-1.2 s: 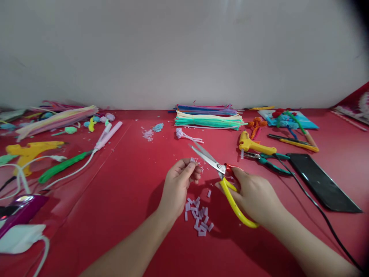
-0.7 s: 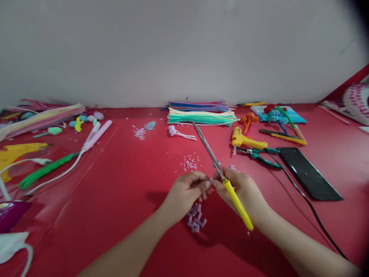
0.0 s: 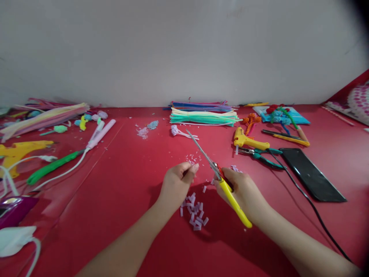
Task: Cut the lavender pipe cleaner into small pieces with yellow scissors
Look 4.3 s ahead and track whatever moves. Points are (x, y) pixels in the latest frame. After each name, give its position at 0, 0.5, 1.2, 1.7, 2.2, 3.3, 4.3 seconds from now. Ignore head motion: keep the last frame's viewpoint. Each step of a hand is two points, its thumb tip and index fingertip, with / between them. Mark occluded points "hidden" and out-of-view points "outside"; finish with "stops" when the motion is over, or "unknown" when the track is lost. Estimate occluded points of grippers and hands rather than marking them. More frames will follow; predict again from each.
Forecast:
yellow-handled scissors: (220, 178) (218, 181) (212, 178) (213, 177) (213, 177) (227, 174) (214, 176)
small lavender pipe cleaner piece: (197, 165) (212, 184) (179, 156) (180, 155) (180, 155) (213, 181) (184, 155)
left hand: (198, 170)/(197, 180) (209, 187)/(212, 187) (182, 161)/(183, 161) (183, 160)/(182, 158) (182, 160)/(182, 158) (212, 186)/(213, 187) (185, 161)/(188, 162)

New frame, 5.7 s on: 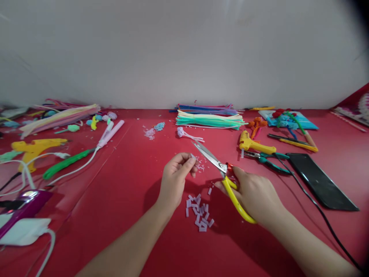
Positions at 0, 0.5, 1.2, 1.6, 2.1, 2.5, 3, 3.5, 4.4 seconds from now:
yellow-handled scissors: (224, 172) (235, 178) (247, 164) (236, 166) (237, 164) (228, 176) (222, 174) (219, 177) (218, 177)
small lavender pipe cleaner piece: (193, 157) (216, 179) (225, 178) hidden hidden hidden hidden hidden hidden
small lavender pipe cleaner piece: (210, 191) (210, 191) (210, 191) (210, 191) (214, 186) (219, 184) (194, 158) (190, 156) (190, 156)
left hand: (193, 161)/(194, 161) (215, 180)/(216, 183) (219, 186)/(220, 189) (208, 181)/(209, 178) (212, 186)/(213, 189) (216, 186)/(218, 187) (195, 162)/(195, 163) (192, 162)/(193, 162) (190, 161)/(192, 161)
right hand: (224, 182)/(236, 182) (226, 182)/(226, 182) (229, 175)/(228, 181) (240, 174)/(242, 180) (232, 172)/(235, 176) (224, 185)/(224, 189) (222, 185)/(232, 180) (220, 187)/(231, 185) (220, 187)/(230, 186)

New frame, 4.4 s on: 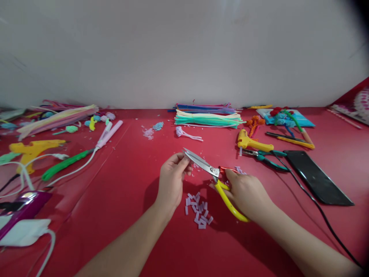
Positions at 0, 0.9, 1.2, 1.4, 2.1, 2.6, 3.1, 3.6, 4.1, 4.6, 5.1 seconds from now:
yellow-handled scissors: (217, 175) (224, 169) (229, 174) (228, 174) (218, 174) (216, 176) (216, 177) (215, 178) (216, 178) (224, 171) (234, 175)
small lavender pipe cleaner piece: (188, 155) (195, 158) (217, 180) (218, 183) (191, 156) (187, 155) (187, 154) (187, 153) (188, 154) (200, 161) (219, 182)
left hand: (189, 160)/(190, 160) (195, 162)/(197, 161) (216, 180)/(217, 185) (217, 184)/(218, 188) (192, 160)/(194, 161) (190, 160)/(192, 162) (190, 161)/(192, 160) (190, 161)/(191, 160) (190, 160)/(192, 159) (200, 164)/(202, 165) (220, 185)/(219, 187)
right hand: (219, 184)/(229, 184) (224, 177)/(232, 175) (222, 182)/(223, 183) (222, 182)/(223, 184) (218, 184)/(229, 183) (217, 186)/(226, 183) (216, 187)/(225, 186) (216, 186)/(227, 187) (217, 186)/(228, 188) (222, 177)/(229, 178) (224, 182)/(224, 184)

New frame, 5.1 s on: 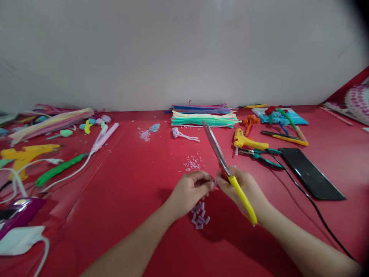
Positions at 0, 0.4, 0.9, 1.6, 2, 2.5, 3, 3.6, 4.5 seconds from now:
yellow-handled scissors: (229, 175) (219, 172) (214, 177) (214, 178) (214, 178) (217, 172) (217, 173) (214, 176) (225, 174)
small lavender pipe cleaner piece: (214, 182) (198, 162) (184, 155) (183, 154) (183, 154) (187, 157) (190, 161) (182, 157) (212, 182)
left hand: (215, 185)/(215, 187) (199, 168)/(200, 169) (186, 161)/(186, 161) (185, 160)/(186, 160) (185, 160)/(186, 160) (188, 161)/(188, 162) (191, 164)/(191, 166) (185, 162)/(185, 165) (209, 186)/(212, 187)
right hand: (220, 181)/(220, 184) (215, 184)/(225, 180) (213, 187)/(224, 185) (213, 186)/(223, 186) (212, 186)/(224, 187) (217, 180)/(229, 179) (218, 180)/(228, 180) (217, 182)/(227, 181) (218, 185)/(219, 185)

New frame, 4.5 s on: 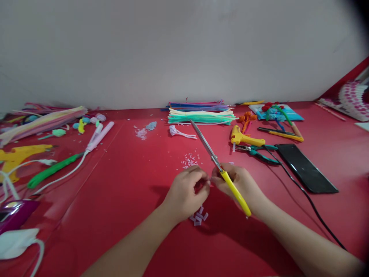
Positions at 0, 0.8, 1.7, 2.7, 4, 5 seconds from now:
yellow-handled scissors: (222, 171) (223, 170) (209, 176) (209, 177) (234, 146) hidden
small lavender pipe cleaner piece: (209, 179) (211, 179) (178, 153) (178, 153) hidden hidden
left hand: (206, 183)/(209, 185) (211, 182)/(211, 185) (179, 158)/(180, 158) (179, 159)/(181, 159) (196, 168)/(195, 173) (197, 178)/(197, 179)
right hand: (215, 182)/(216, 182) (213, 181)/(215, 182) (208, 184)/(221, 184) (210, 185)/(220, 185) (232, 156)/(234, 161) unknown

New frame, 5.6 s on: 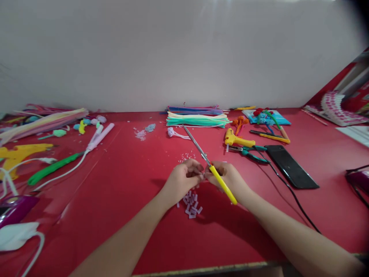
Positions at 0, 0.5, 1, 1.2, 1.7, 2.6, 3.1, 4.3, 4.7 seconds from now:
yellow-handled scissors: (211, 167) (214, 164) (208, 169) (209, 168) (209, 171) (205, 171) (205, 171) (214, 167) (216, 163)
small lavender pipe cleaner piece: (204, 173) (205, 174) (204, 176) (205, 176) (204, 177) (177, 151) (176, 152) (196, 162) (198, 164)
left hand: (204, 177)/(202, 172) (197, 175)/(197, 179) (202, 179)/(204, 179) (202, 179)/(204, 179) (203, 179)/(204, 180) (177, 156)/(179, 154) (177, 156)/(178, 155) (196, 164)/(197, 168) (199, 168)/(200, 172)
right hand: (208, 178)/(210, 178) (210, 175)/(211, 176) (208, 179)/(211, 179) (207, 179)/(210, 179) (207, 179)/(212, 179) (205, 178)/(214, 177) (205, 177)/(214, 177) (209, 171)/(212, 173) (209, 168)/(212, 171)

